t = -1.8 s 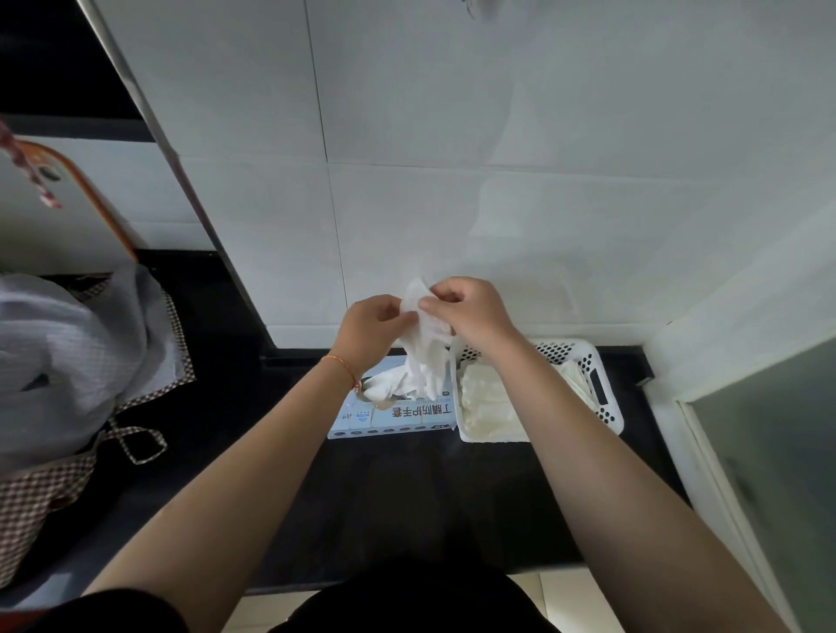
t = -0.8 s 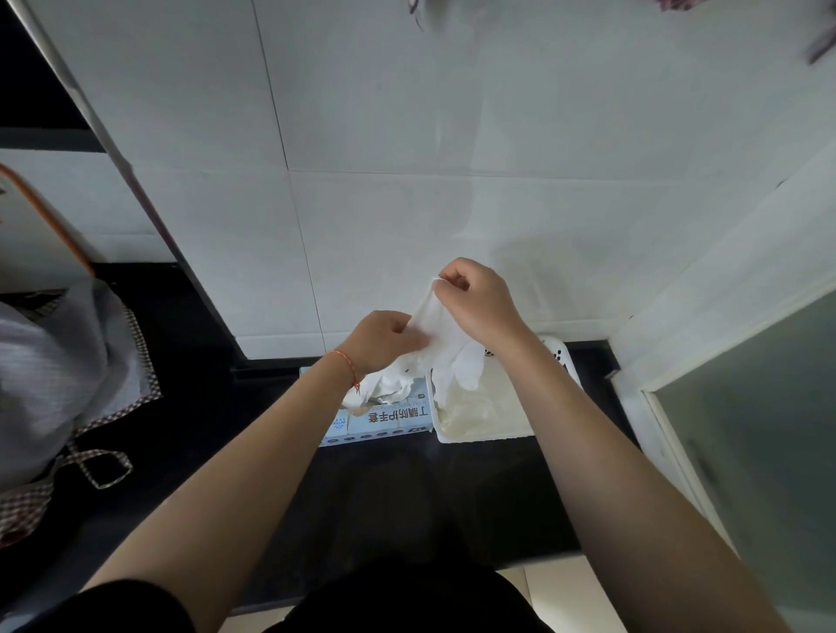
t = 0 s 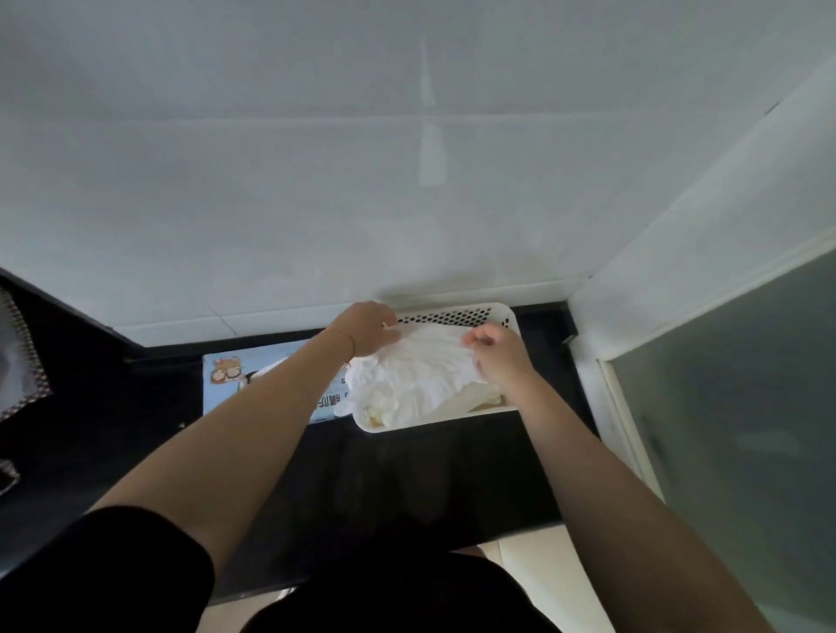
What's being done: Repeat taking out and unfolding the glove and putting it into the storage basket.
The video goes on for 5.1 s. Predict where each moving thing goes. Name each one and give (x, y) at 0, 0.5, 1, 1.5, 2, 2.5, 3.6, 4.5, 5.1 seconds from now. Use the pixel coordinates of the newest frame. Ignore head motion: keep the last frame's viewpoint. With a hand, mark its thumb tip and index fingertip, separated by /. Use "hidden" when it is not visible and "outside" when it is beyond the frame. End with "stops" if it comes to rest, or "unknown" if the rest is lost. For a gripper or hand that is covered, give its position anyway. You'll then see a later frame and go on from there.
white disposable glove: (415, 368) (449, 371) (443, 368) (431, 371) (431, 371) (431, 371) (431, 371) hidden hidden
white disposable glove: (292, 373) (292, 373) (292, 373) (292, 373) (294, 370) (242, 352) (321, 354) (447, 367) (455, 368)
left hand: (397, 329)/(393, 320) (446, 367)/(444, 339) (448, 409)/(429, 339) (435, 365)/(417, 327) (279, 350)/(285, 354) (215, 319)/(222, 325) (322, 349)/(306, 357) (421, 330)/(424, 308) (443, 402)/(432, 338)
right hand: (479, 342)/(464, 342) (488, 352)/(474, 340) (486, 360)/(483, 348) (456, 337)/(454, 316) (341, 352)/(338, 360) (260, 323)/(268, 335) (333, 270)/(349, 279) (498, 341)/(477, 340) (499, 355)/(488, 352)

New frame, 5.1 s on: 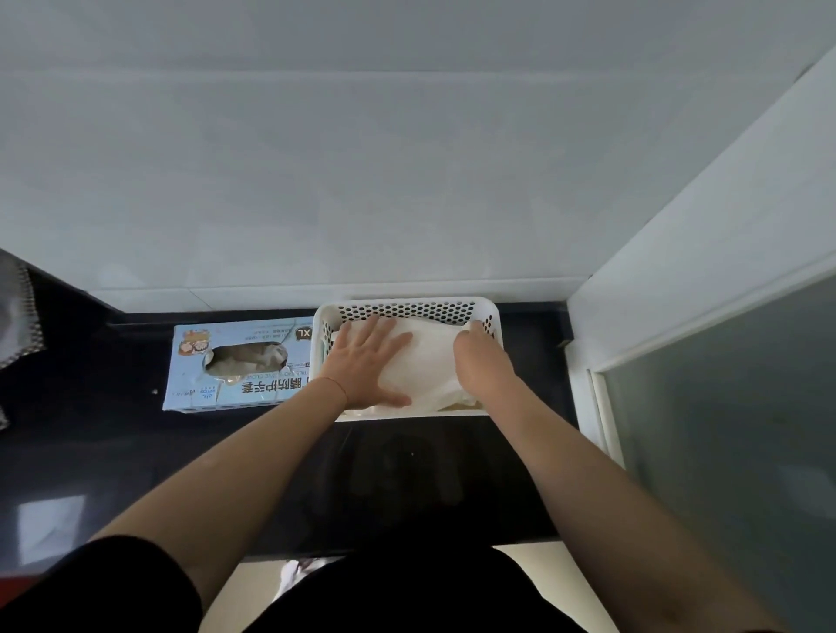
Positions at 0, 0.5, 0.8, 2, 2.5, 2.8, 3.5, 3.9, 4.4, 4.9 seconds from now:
white disposable glove: (421, 364) (417, 361) (358, 372) stops
white disposable glove: hidden hidden hidden (256, 346) (275, 348) (268, 344) (259, 322) (234, 310) (253, 322) (290, 332)
left hand: (409, 398)/(408, 329) (412, 402)/(409, 328) (345, 352)/(333, 301) (217, 408)/(207, 313) (218, 348)/(218, 342) (205, 340)/(206, 328) (203, 321)/(163, 336) (131, 284)/(161, 284) (153, 306)/(151, 316) (204, 332)/(231, 287)
right hand: (475, 355)/(466, 350) (463, 350)/(458, 334) (377, 322)/(376, 316) (219, 342)/(221, 341) (242, 327)/(247, 340) (233, 320)/(234, 337) (167, 248)/(179, 267) (189, 345)/(212, 340) (240, 305)/(238, 334) (216, 339)/(221, 324)

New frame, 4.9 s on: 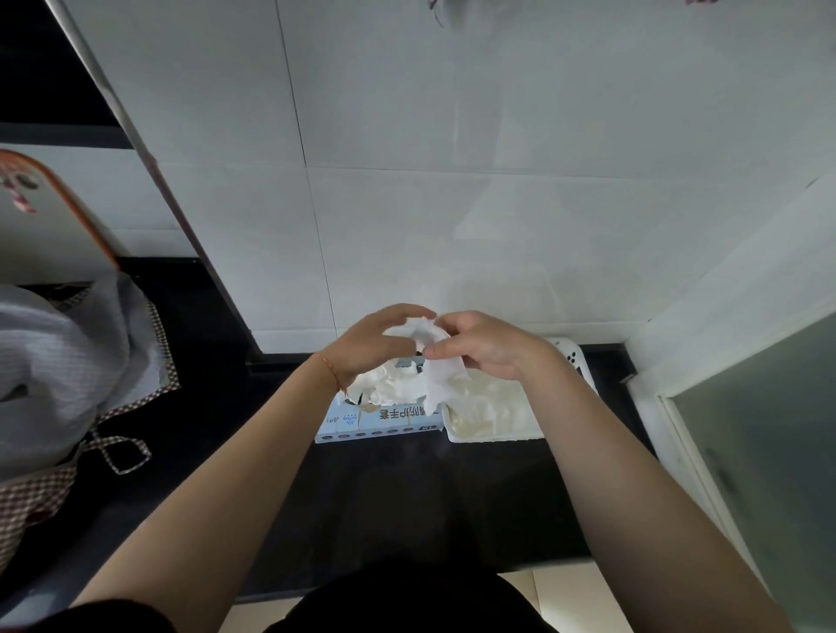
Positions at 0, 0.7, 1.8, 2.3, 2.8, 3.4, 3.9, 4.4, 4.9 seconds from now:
white disposable glove: (431, 363) (461, 349) (536, 397) (524, 395) (517, 390) stops
left hand: (416, 350)/(434, 317) (436, 353)/(427, 365) (538, 375)/(528, 361) (522, 419)/(502, 366) (438, 361)/(429, 347) (357, 330)/(360, 344) (393, 360)/(385, 344) (369, 360)/(364, 360) (379, 360)/(377, 331)
right hand: (424, 355)/(423, 345) (482, 305)/(486, 315) (567, 373)/(548, 369) (560, 384)/(552, 370) (489, 363)/(487, 372) (423, 353)/(417, 364) (399, 344)/(415, 359) (401, 320)/(405, 329) (389, 329)/(394, 333)

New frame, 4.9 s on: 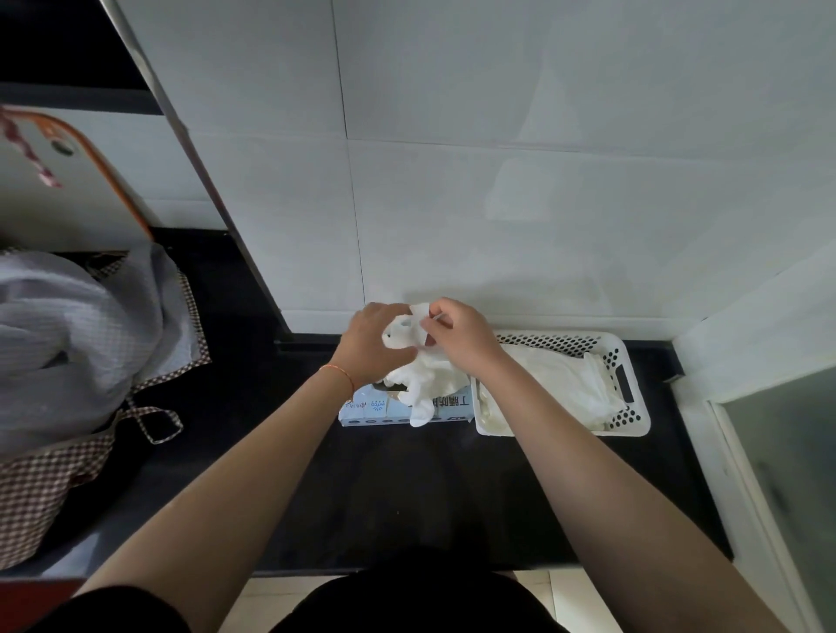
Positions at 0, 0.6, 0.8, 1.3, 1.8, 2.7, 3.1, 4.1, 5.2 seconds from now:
white disposable glove: hidden (411, 360) (412, 342) (420, 300) (470, 357) (534, 396) (552, 387) (570, 388) (546, 388)
left hand: (411, 349)/(410, 318) (379, 328)/(373, 336) (388, 333)/(383, 289) (425, 307)/(408, 302) (472, 325)/(461, 320) (509, 376)/(493, 378) (526, 350)/(522, 340) (560, 415)/(546, 354) (481, 351)/(476, 355)
right hand: (424, 318)/(429, 323) (454, 374)/(462, 380) (449, 343)/(446, 338) (445, 286)/(445, 285) (491, 278)/(498, 287) (594, 366)/(589, 369) (605, 364)/(598, 360) (600, 377)/(604, 355) (507, 348)/(507, 352)

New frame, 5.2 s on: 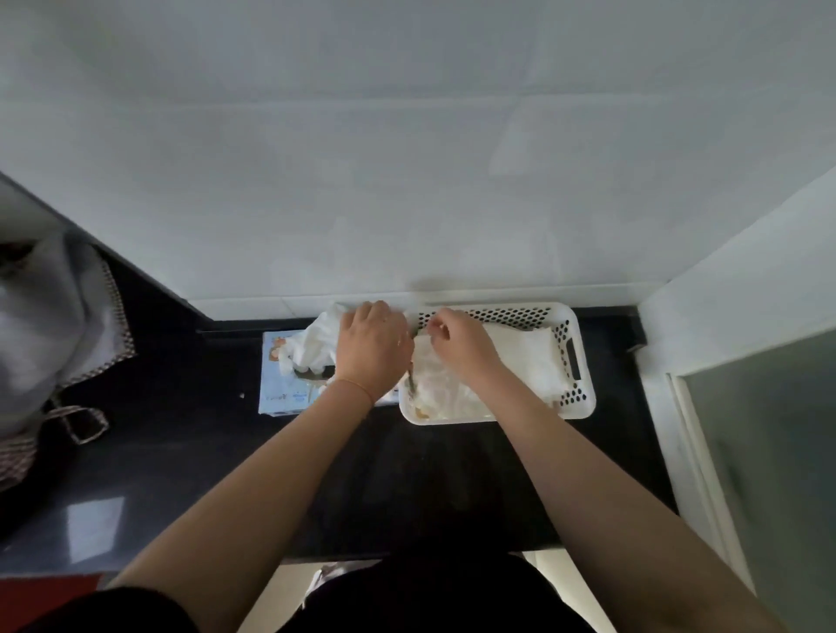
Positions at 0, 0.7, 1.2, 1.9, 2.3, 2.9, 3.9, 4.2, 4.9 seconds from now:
white disposable glove: (320, 342) (340, 338) (315, 331) (314, 351) (318, 358) (373, 388) (514, 372) (524, 371) (515, 372)
left hand: (398, 334)/(396, 337) (317, 322)/(315, 324) (290, 296)/(284, 315) (318, 308)/(314, 315) (335, 326)/(326, 338) (376, 341)/(370, 353) (489, 362)/(475, 338) (487, 356)/(475, 329) (492, 398)/(475, 334)
right hand: (429, 328)/(432, 332) (330, 289)/(346, 323) (336, 329)/(343, 329) (347, 312)/(341, 310) (350, 273)/(366, 293) (429, 344)/(445, 347) (542, 346)/(530, 346) (555, 348)/(536, 341) (490, 382)/(519, 328)

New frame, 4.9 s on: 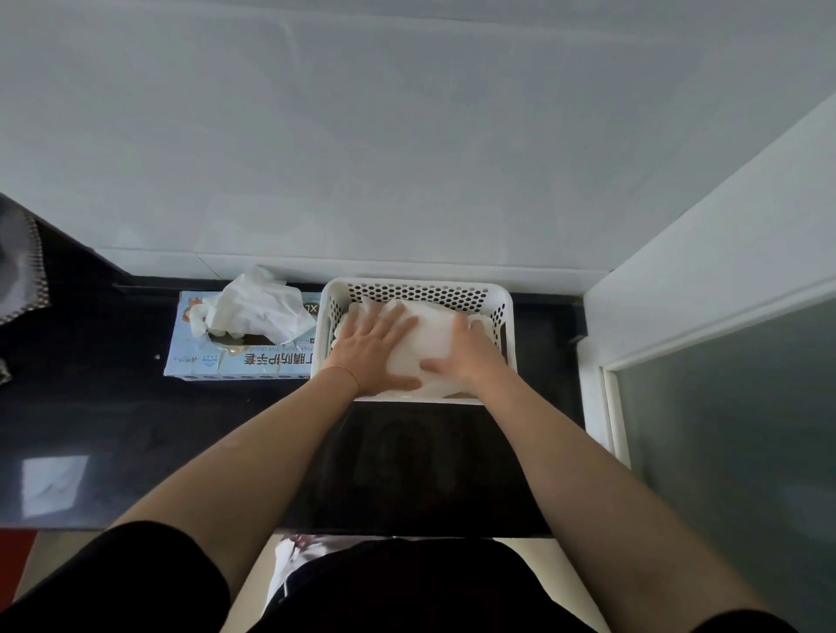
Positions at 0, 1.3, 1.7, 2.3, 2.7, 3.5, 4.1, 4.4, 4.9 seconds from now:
white disposable glove: (421, 350) (146, 396) stops
white disposable glove: (257, 308) (284, 309) (280, 306) (276, 290) (262, 297) (278, 329) (276, 313) (297, 313) (342, 320)
left hand: (420, 381)/(412, 313) (228, 306)/(225, 290) (207, 270)/(204, 281) (220, 309)/(235, 264) (227, 246)/(231, 250) (260, 282)/(243, 290) (253, 267)/(240, 277) (253, 282)/(244, 284) (281, 302)/(265, 315)
right hand: (420, 364)/(460, 311) (291, 315)/(297, 307) (278, 312)/(291, 294) (262, 262)/(252, 259) (232, 277)/(260, 268) (289, 236)/(294, 235) (271, 254)/(272, 265) (263, 277)/(274, 288) (386, 286)/(375, 300)

